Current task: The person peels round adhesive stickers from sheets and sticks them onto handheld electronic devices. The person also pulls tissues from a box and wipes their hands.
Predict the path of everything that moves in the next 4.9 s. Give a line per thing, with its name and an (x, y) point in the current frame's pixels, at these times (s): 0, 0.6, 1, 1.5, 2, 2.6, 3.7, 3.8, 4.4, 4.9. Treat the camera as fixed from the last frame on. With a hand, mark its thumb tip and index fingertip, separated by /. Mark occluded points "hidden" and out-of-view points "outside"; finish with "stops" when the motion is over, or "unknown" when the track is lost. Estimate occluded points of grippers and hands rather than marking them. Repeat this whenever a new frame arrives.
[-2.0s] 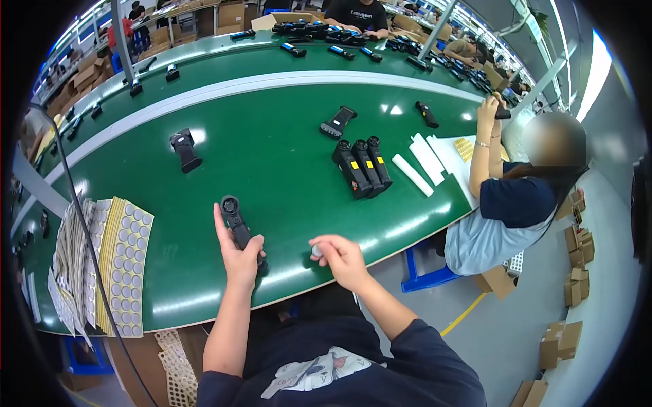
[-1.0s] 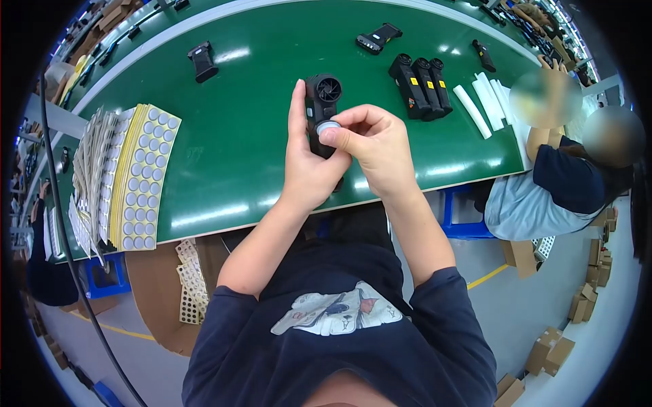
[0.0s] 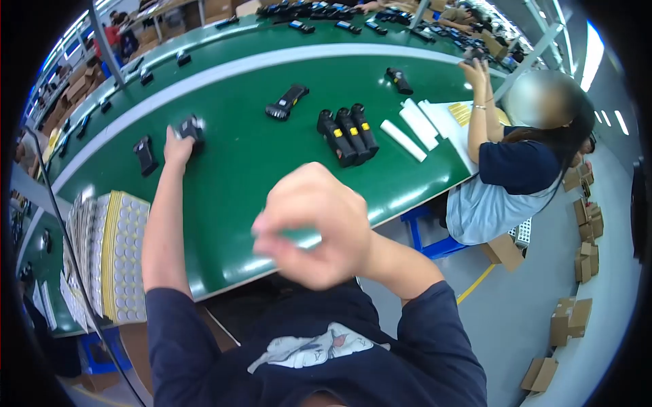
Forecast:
black handheld device: (192, 132) (160, 133) stops
black handheld device: (146, 155) (146, 155) (146, 155) (132, 148) (121, 143) (260, 167) (266, 173) (255, 166) (255, 164) (276, 175)
yellow sheet of round stickers: (127, 254) (126, 248) (166, 212) (228, 227) (249, 227) stops
round grey sticker: hidden hidden hidden hidden hidden hidden (267, 158) (256, 151) hidden hidden
left hand: (188, 136)/(168, 123) (135, 253)/(110, 235) (164, 243)/(155, 228) (136, 147)/(129, 147) (137, 142)/(117, 157) (272, 174)/(246, 141) (280, 177)/(255, 137) (269, 168)/(245, 137) (255, 149)/(257, 138) (258, 154)/(266, 145)
right hand: (259, 231)/(260, 227) (263, 269)/(244, 252) (288, 235)/(281, 210) (277, 223)/(277, 208) (279, 223)/(278, 210) (299, 235)/(286, 224) (269, 165)/(281, 163) (279, 194)/(285, 188) (296, 238)/(295, 226) (271, 156)/(277, 154)

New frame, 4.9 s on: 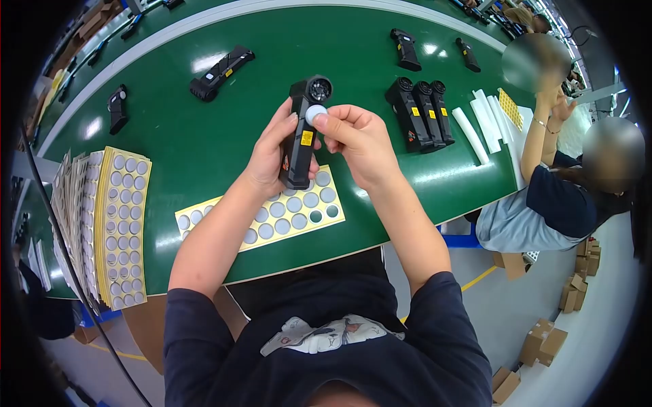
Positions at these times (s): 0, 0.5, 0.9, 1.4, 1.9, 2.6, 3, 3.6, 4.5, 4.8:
black handheld device: (304, 132) (308, 88) (210, 56) stops
black handheld device: (221, 72) (221, 72) (221, 72) (217, 63) (260, 105) (285, 150) (267, 148) (284, 153) (146, 107) (146, 107)
round grey sticker: (316, 114) (287, 73) (265, 42) (265, 42) (265, 42) (265, 42) (265, 42) (265, 42) hidden hidden
round grey sticker: hidden hidden hidden hidden (341, 187) (290, 135) (259, 114) hidden hidden hidden
round grey sticker: hidden hidden hidden hidden hidden (326, 197) (326, 197) (318, 142) (135, 114) (135, 114)
left hand: (291, 113)/(303, 97) (300, 72)/(306, 71) (210, 61)/(191, 44) (213, 67)/(195, 52) (278, 108)/(237, 81) (315, 162)/(274, 105) (285, 145)/(253, 101) (266, 132)/(269, 105) (211, 85)/(203, 74) (289, 65)/(276, 49)
right hand: (315, 122)/(322, 118) (328, 160)/(338, 161) (323, 221)/(316, 210) (322, 218)/(315, 201) (336, 193)/(349, 182) (288, 139)/(299, 129) (332, 201)/(323, 186) (322, 144)/(329, 131) (309, 230)/(296, 197) (313, 222)/(299, 194)

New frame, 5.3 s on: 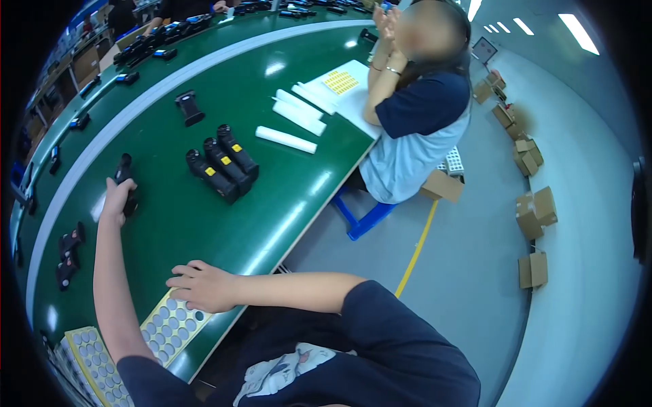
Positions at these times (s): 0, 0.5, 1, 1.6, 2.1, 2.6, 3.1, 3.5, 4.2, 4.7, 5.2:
black handheld device: (125, 181) (152, 241) (162, 244) (147, 245) (154, 252) (154, 265) (94, 240) (83, 266) stops
black handheld device: (188, 107) (188, 107) (188, 107) (188, 107) (188, 107) (188, 107) (188, 107) (188, 107) (188, 107) (188, 107) (134, 163)
round grey sticker: hidden (174, 261) (133, 256) (124, 250) hidden hidden hidden hidden hidden hidden hidden
round grey sticker: hidden (177, 280) (177, 280) (187, 276) (140, 255) (124, 260) hidden hidden hidden hidden hidden
left hand: (132, 182)/(113, 176) (155, 263)/(114, 246) (157, 269)/(116, 245) (147, 261)/(119, 246) (125, 263)/(124, 242) (127, 268)/(128, 243) (86, 240)/(89, 239) (134, 316)/(124, 305) (151, 332)/(143, 323) (134, 219)/(123, 203) (134, 184)/(118, 156)
right hand: (190, 308)/(174, 296) (175, 263)/(176, 255) (132, 260)/(136, 251) (202, 279)/(187, 272) (149, 254)/(150, 241) (126, 256)/(134, 249) (173, 395)/(160, 379) (246, 391)/(231, 379) (209, 312)/(194, 311) (196, 303)/(197, 295) (193, 284)/(194, 275)

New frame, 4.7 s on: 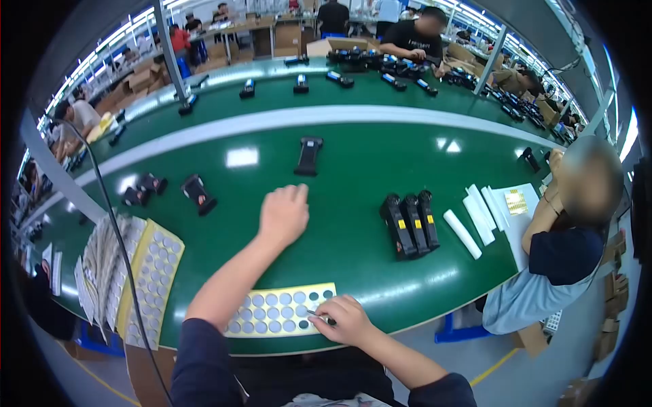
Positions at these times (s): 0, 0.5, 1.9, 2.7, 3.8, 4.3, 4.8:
black handheld device: (308, 156) (324, 160) (275, 253) (291, 269) (212, 189) stops
round grey sticker: hidden (320, 297) (260, 240) hidden hidden hidden hidden
round grey sticker: hidden hidden (298, 310) (284, 269) hidden hidden hidden
left hand: (303, 209)/(303, 189) (315, 178)/(313, 142) (275, 255)/(260, 221) (266, 272)/(274, 241) (304, 213)/(301, 188) (293, 220)/(298, 207) (291, 225)/(296, 215)
right hand: (311, 320)/(319, 316) (322, 304)/(330, 299) (306, 312)/(299, 300) (284, 273)/(290, 266) (286, 265)/(291, 261) (271, 276)/(274, 271) (270, 284)/(272, 279)

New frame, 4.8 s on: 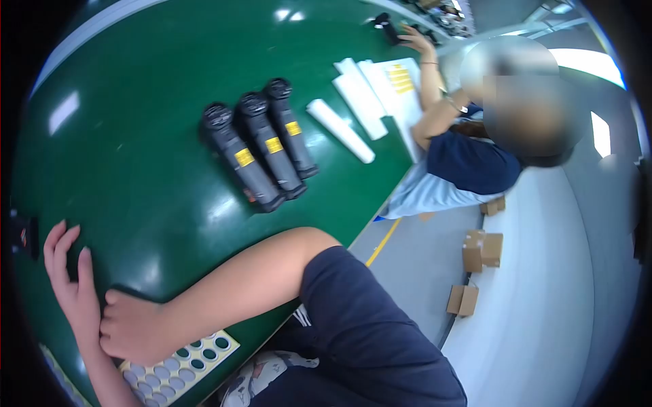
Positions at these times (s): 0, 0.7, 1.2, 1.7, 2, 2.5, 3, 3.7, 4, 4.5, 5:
left hand: (78, 254)/(73, 231) (76, 258)/(75, 252) (74, 259)/(58, 233) (84, 248)/(73, 224) (95, 267)/(86, 248) (88, 209)/(86, 202) (78, 251)/(80, 248) stops
right hand: (126, 351)/(120, 340) (123, 351)/(115, 342) (123, 352)/(118, 344) (125, 347)/(122, 342) (123, 341)/(126, 338) (112, 308)/(112, 300) (120, 345)/(120, 340) stops

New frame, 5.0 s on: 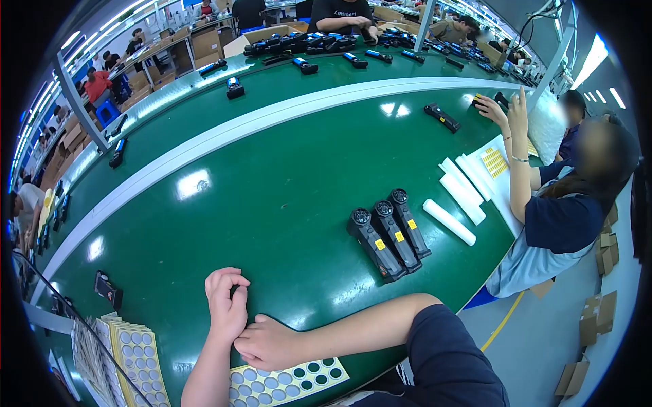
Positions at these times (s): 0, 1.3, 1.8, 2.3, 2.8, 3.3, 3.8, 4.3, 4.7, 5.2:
right hand: (248, 356)/(250, 351) (251, 355)/(254, 350) (254, 354)/(256, 350) (257, 353)/(260, 348) (260, 354)/(262, 351) stops

